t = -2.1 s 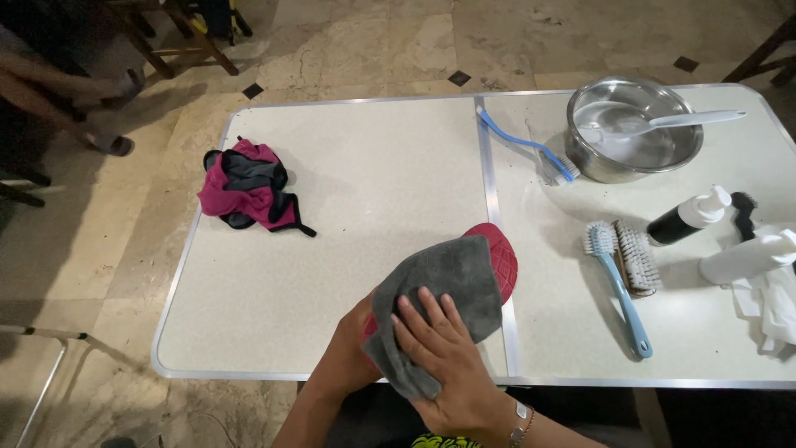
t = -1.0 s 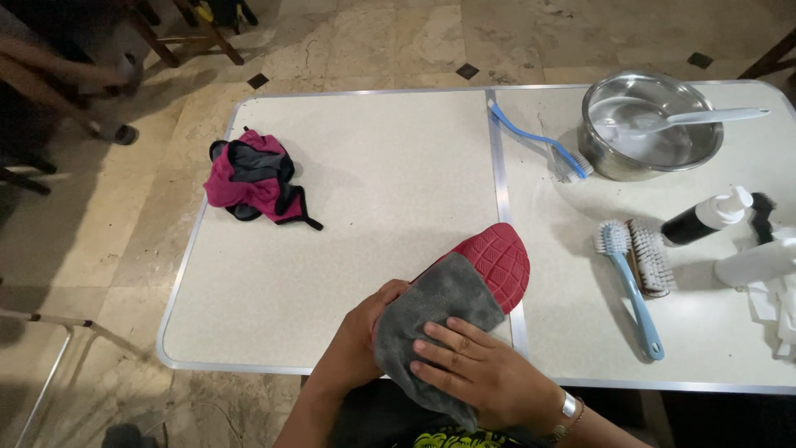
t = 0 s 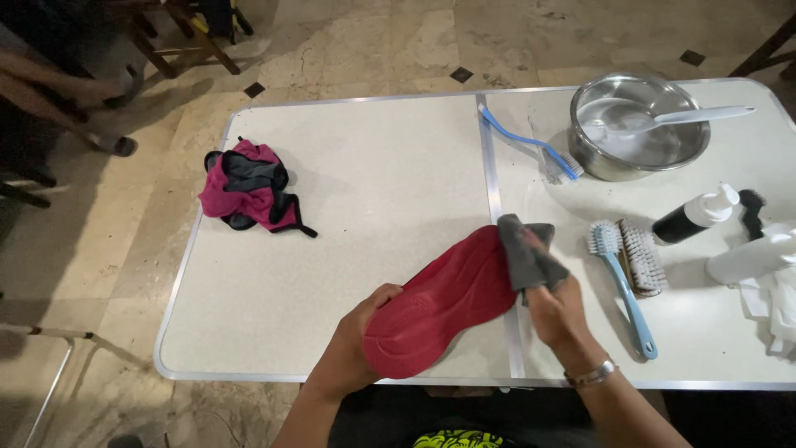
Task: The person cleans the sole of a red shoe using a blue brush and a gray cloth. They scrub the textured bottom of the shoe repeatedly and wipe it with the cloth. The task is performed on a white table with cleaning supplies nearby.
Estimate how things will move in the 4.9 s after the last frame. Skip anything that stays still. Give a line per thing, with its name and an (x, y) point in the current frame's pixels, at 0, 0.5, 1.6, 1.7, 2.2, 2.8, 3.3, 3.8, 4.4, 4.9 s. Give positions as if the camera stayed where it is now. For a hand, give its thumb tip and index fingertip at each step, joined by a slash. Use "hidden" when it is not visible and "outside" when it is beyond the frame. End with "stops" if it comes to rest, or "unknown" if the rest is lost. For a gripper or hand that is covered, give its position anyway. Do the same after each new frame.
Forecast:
red shoe: (442, 301) (433, 290) (424, 289) (441, 284) (449, 332) (456, 311) (463, 291) (461, 297) stops
gray cloth: (529, 255) (447, 348) (461, 325) (456, 350) (489, 188) (428, 230) stops
light blue scrub brush with round white head: (621, 283) (621, 283) (621, 283) (621, 283) (621, 283) (621, 283) (617, 275) (539, 316) (557, 276) (501, 296)
left hand: (414, 342)/(417, 303) (417, 346)/(414, 307) (417, 343)/(413, 300) (419, 347)/(416, 302) (423, 374)/(419, 304) (426, 357)/(413, 292) (435, 350)/(422, 280) (435, 342)/(431, 290) stops
right hand: (526, 268)/(512, 238) (462, 377)/(438, 360) (449, 374)/(424, 349) (464, 363)/(435, 345) (474, 241)/(474, 180) (621, 304)/(625, 282) (618, 321)/(623, 302) (564, 354)/(555, 323) (567, 318)/(566, 287) (535, 319)/(523, 290)

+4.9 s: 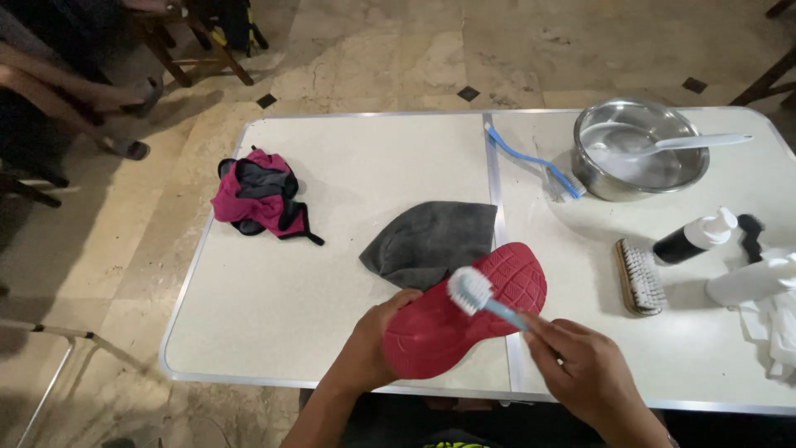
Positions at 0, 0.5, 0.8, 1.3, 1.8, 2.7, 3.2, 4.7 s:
light blue scrub brush with round white head: (501, 310) (536, 265) (544, 259) (541, 299) (543, 326) (551, 325) (562, 322) (548, 345)
right hand: (535, 334)/(524, 305) (547, 301)/(544, 272) (554, 296)/(551, 268) (567, 324)/(561, 301) (570, 344)/(563, 319) (578, 350)/(572, 326) (584, 354)/(577, 329) (577, 365)/(569, 340)

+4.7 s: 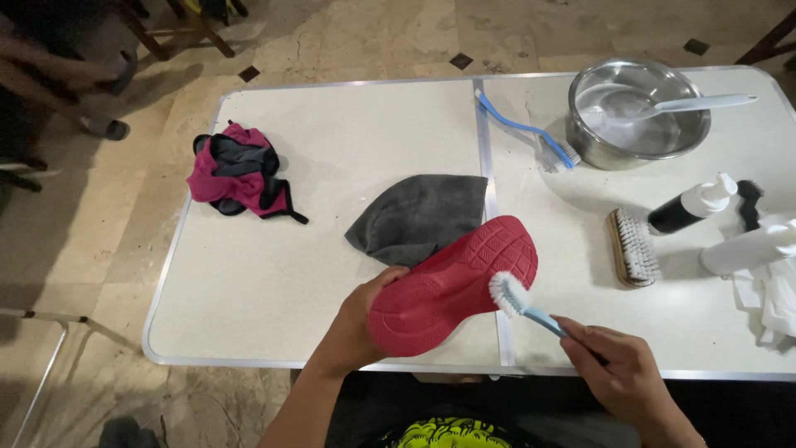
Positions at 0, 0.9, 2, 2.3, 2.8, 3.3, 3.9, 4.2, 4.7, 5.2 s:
light blue scrub brush with round white head: (539, 316) (544, 318) (544, 298) (545, 280) (551, 244) (551, 239) (530, 253) (502, 300) (469, 315) (419, 335)
right hand: (568, 335)/(561, 311) (574, 344)/(569, 313) (568, 321)/(562, 296) (569, 304)/(566, 279) (571, 277)/(568, 252) (569, 269)/(565, 246) (546, 285)/(543, 258) (520, 337)/(513, 304) (490, 347)/(483, 312) (455, 354)/(444, 321)

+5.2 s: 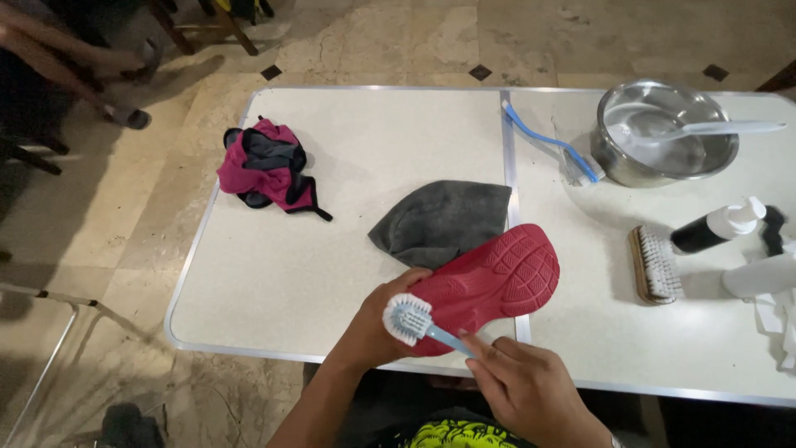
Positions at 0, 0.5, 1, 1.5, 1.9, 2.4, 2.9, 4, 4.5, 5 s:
light blue scrub brush with round white head: (443, 337) (465, 325) (522, 350) (453, 360) (530, 332) (448, 325) (495, 309) (477, 325) (448, 321) (511, 307)
right hand: (477, 358)/(468, 324) (486, 363)/(478, 327) (544, 384)/(536, 351) (481, 387)/(474, 354) (548, 366)/(542, 333) (477, 353)/(470, 322) (515, 345)/(509, 311) (511, 352)/(498, 318) (487, 337)/(471, 314) (543, 315)/(524, 298)

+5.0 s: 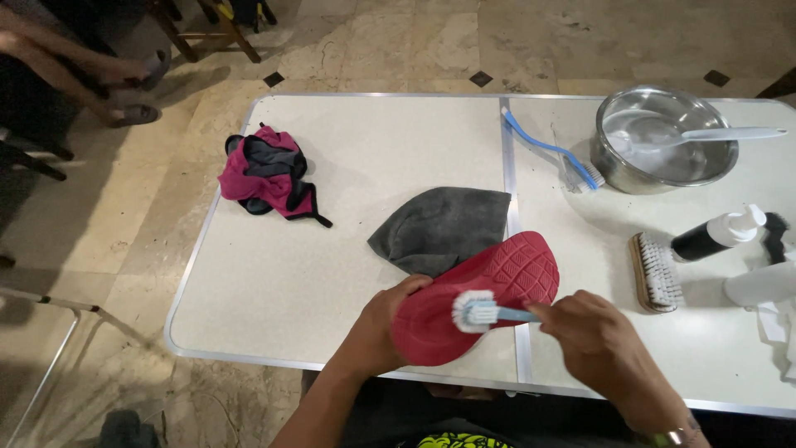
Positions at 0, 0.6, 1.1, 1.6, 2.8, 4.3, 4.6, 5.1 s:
light blue scrub brush with round white head: (510, 315) (525, 307) (472, 345) (494, 349) (472, 367) (517, 319) (487, 360) (517, 332)
right hand: (543, 323)/(524, 306) (558, 320)/(541, 300) (507, 347)/(489, 329) (527, 355)/(508, 335) (507, 369)/(488, 352) (543, 348)/(535, 320) (521, 376)/(507, 346) (547, 357)/(538, 328)

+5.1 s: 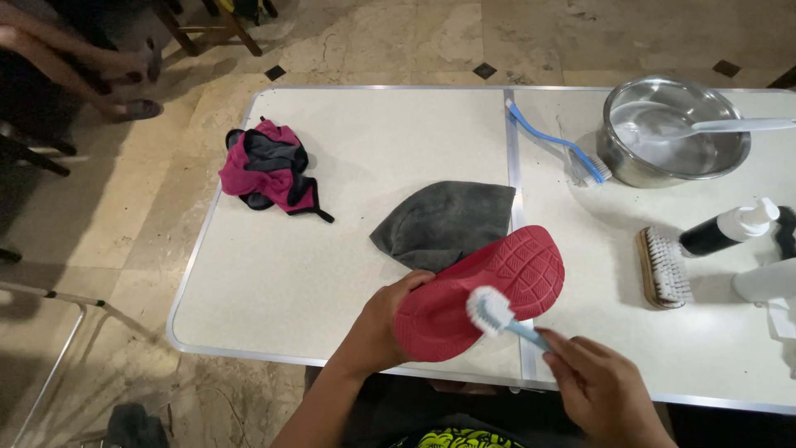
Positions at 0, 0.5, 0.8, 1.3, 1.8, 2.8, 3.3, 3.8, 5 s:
light blue scrub brush with round white head: (521, 330) (569, 295) (560, 305) (565, 316) (576, 299) (581, 301) (574, 312) (562, 327) (563, 325)
right hand: (551, 356)/(542, 326) (585, 336)/(585, 311) (583, 339)/(580, 312) (583, 348)/(579, 324) (592, 340)/(592, 317) (595, 342)/(595, 321) (592, 344)/(592, 324) (586, 355)/(583, 334) (584, 356)/(581, 333)

